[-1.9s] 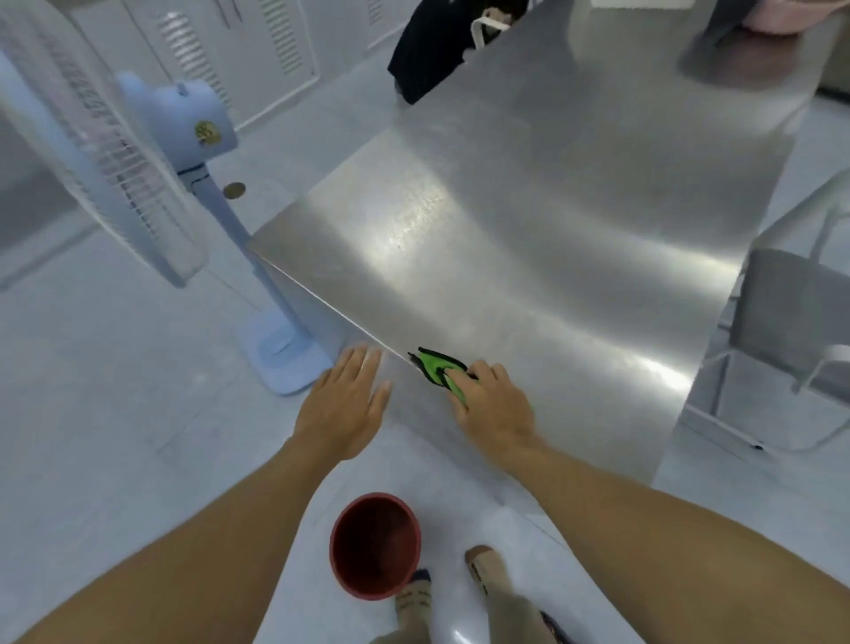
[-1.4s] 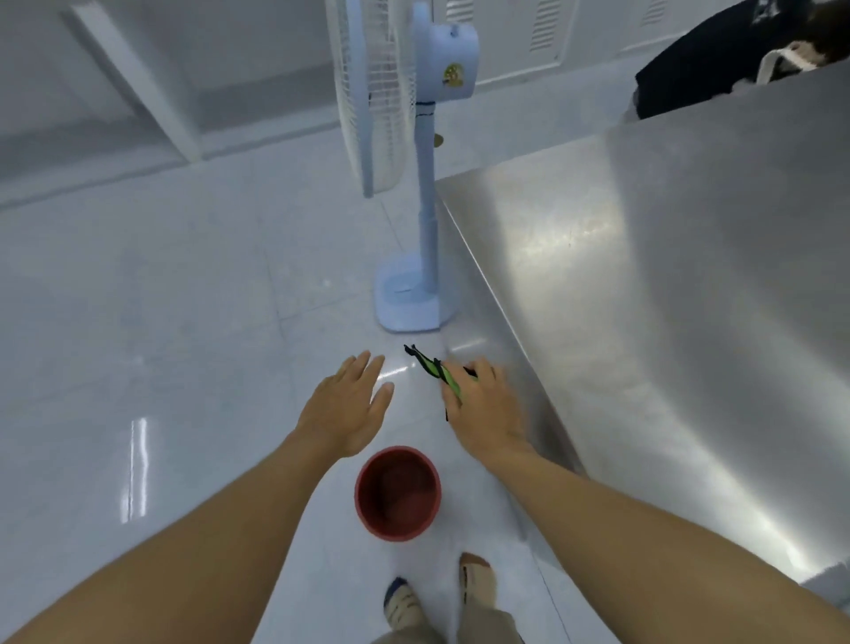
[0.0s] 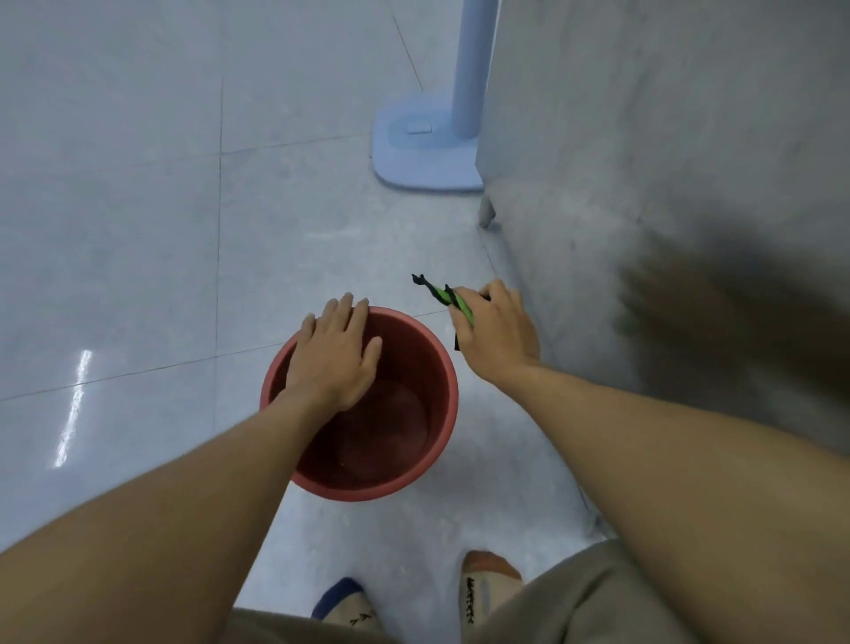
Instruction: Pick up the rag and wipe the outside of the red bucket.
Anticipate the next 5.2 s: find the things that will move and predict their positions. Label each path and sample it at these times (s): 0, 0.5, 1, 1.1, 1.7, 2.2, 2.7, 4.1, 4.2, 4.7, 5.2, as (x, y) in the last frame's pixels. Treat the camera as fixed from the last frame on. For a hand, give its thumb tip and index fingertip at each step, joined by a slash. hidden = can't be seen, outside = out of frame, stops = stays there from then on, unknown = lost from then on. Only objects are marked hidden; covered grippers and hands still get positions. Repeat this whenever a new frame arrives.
green and grey rag: (452, 303) (491, 304) (478, 295) (467, 294) (469, 291) (461, 279) (363, 346) (368, 347) (415, 353) (363, 337) (370, 347)
red plastic bucket: (361, 405) (361, 405) (333, 396) (328, 398) (323, 394) (317, 377) (349, 400) (351, 401) stops
left hand: (376, 335)/(361, 299) (459, 400)/(436, 366) (393, 379)/(374, 394) (360, 358)/(342, 375) (309, 329)/(317, 348) (302, 325)/(307, 335) (309, 311)/(325, 334) (317, 319)/(340, 342) (318, 320)/(343, 342) (319, 318)/(346, 332) (314, 314)/(332, 310)
right hand: (457, 305)/(456, 304) (499, 307)/(499, 305) (488, 299)/(489, 300) (475, 298)/(476, 299) (478, 293)/(480, 303) (466, 279)/(473, 299) (369, 326)/(363, 340) (382, 346)/(374, 338) (434, 353)/(421, 367) (375, 338)/(366, 331) (379, 359)/(376, 338)

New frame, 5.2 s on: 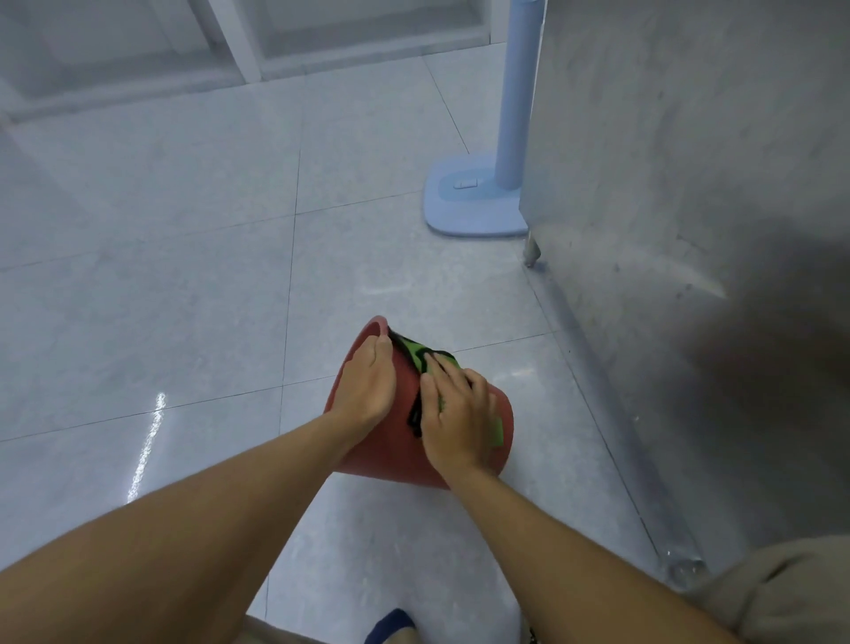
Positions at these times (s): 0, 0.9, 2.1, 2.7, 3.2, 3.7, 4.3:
green and grey rag: (425, 365) (503, 364) (508, 364) (507, 359) (431, 359) (415, 350) (448, 347)
red plastic bucket: (409, 414) (419, 404) (420, 390) (417, 394) (408, 391) (409, 395) (417, 395)
left hand: (377, 333)/(391, 333) (415, 367)/(401, 364) (418, 382)/(404, 353) (391, 324)/(397, 359) (380, 320)/(403, 351) (388, 328)/(417, 351) (405, 338)/(415, 375)
right hand: (434, 375)/(430, 358) (523, 367)/(506, 370) (530, 369)/(511, 368) (527, 362)/(513, 360) (443, 364)/(443, 347) (429, 350)/(418, 337) (473, 345)/(454, 367)

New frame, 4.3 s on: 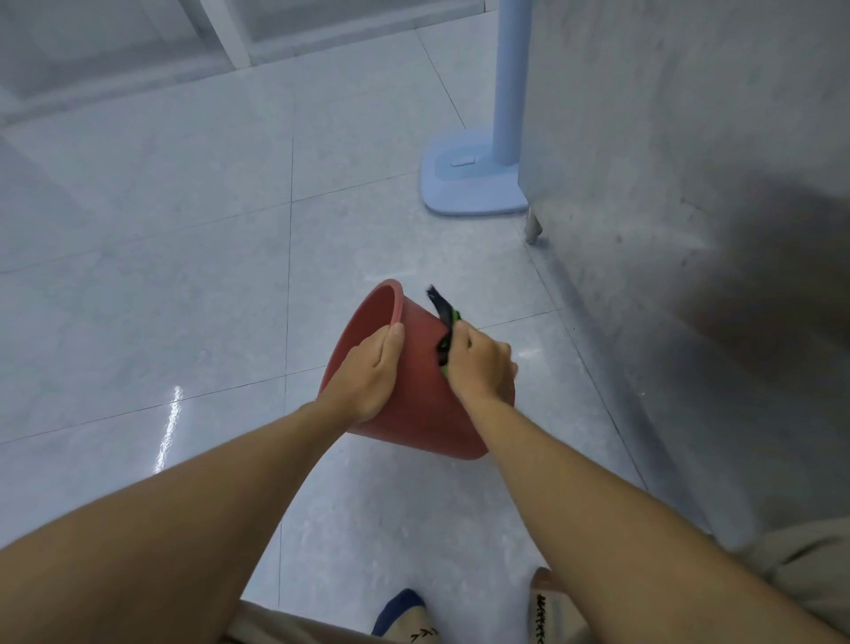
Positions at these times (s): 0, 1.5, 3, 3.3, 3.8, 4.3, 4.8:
green and grey rag: (446, 329) (504, 330) (405, 346) (471, 358) (405, 375) (416, 341) (524, 347)
red plastic bucket: (414, 378) (414, 368) (414, 392) (414, 392) (413, 394) (415, 390) (399, 351)
left hand: (400, 321)/(411, 358) (426, 380)/(410, 346) (371, 310)/(383, 316) (363, 312)/(369, 314) (354, 313)/(366, 321) (383, 315)/(398, 338) (429, 349)/(414, 323)
right hand: (471, 326)/(453, 349) (529, 331)/(506, 337) (421, 335)/(416, 326) (494, 350)/(478, 364) (414, 398)/(407, 367) (428, 338)/(420, 324) (542, 352)/(520, 364)

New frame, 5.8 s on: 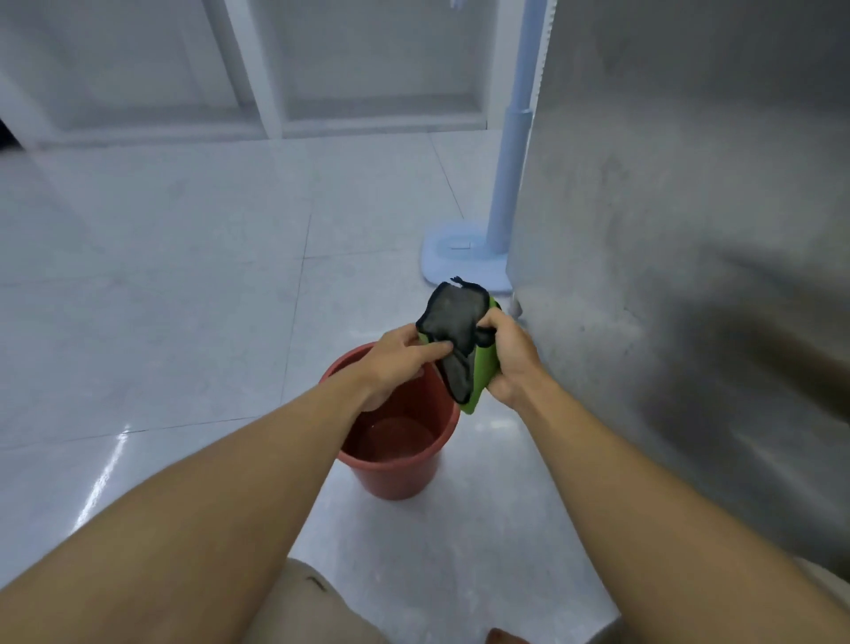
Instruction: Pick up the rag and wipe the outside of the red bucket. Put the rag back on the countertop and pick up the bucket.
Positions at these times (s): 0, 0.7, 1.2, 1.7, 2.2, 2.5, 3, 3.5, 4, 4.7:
green and grey rag: (460, 339) (409, 225) outside outside outside stops
red plastic bucket: (392, 425) (392, 425) (392, 425) (392, 425) (392, 425) (392, 425) (392, 425) (392, 425) (392, 425) (400, 281)
left hand: (449, 349)/(448, 340) (377, 201)/(384, 206) outside outside outside outside outside (352, 154)/(353, 142) (339, 384)/(348, 348) (312, 243)/(340, 192)
right hand: (473, 328)/(468, 326) (436, 214)/(437, 212) outside outside outside outside outside (417, 143)/(446, 136) (424, 379)/(443, 348) (472, 261)/(470, 205)

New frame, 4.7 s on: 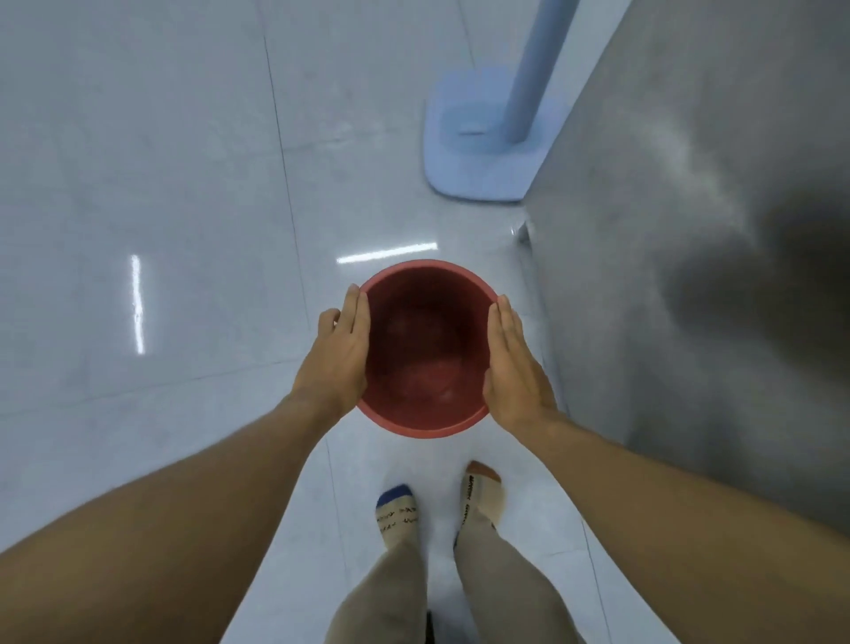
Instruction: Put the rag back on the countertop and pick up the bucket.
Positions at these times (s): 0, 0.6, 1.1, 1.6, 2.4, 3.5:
red plastic bucket: (426, 348) (618, 246) outside outside outside (661, 611)
left hand: (348, 359)/(361, 289) (305, 199)/outside unknown
right hand: (497, 366)/(497, 300) outside unknown

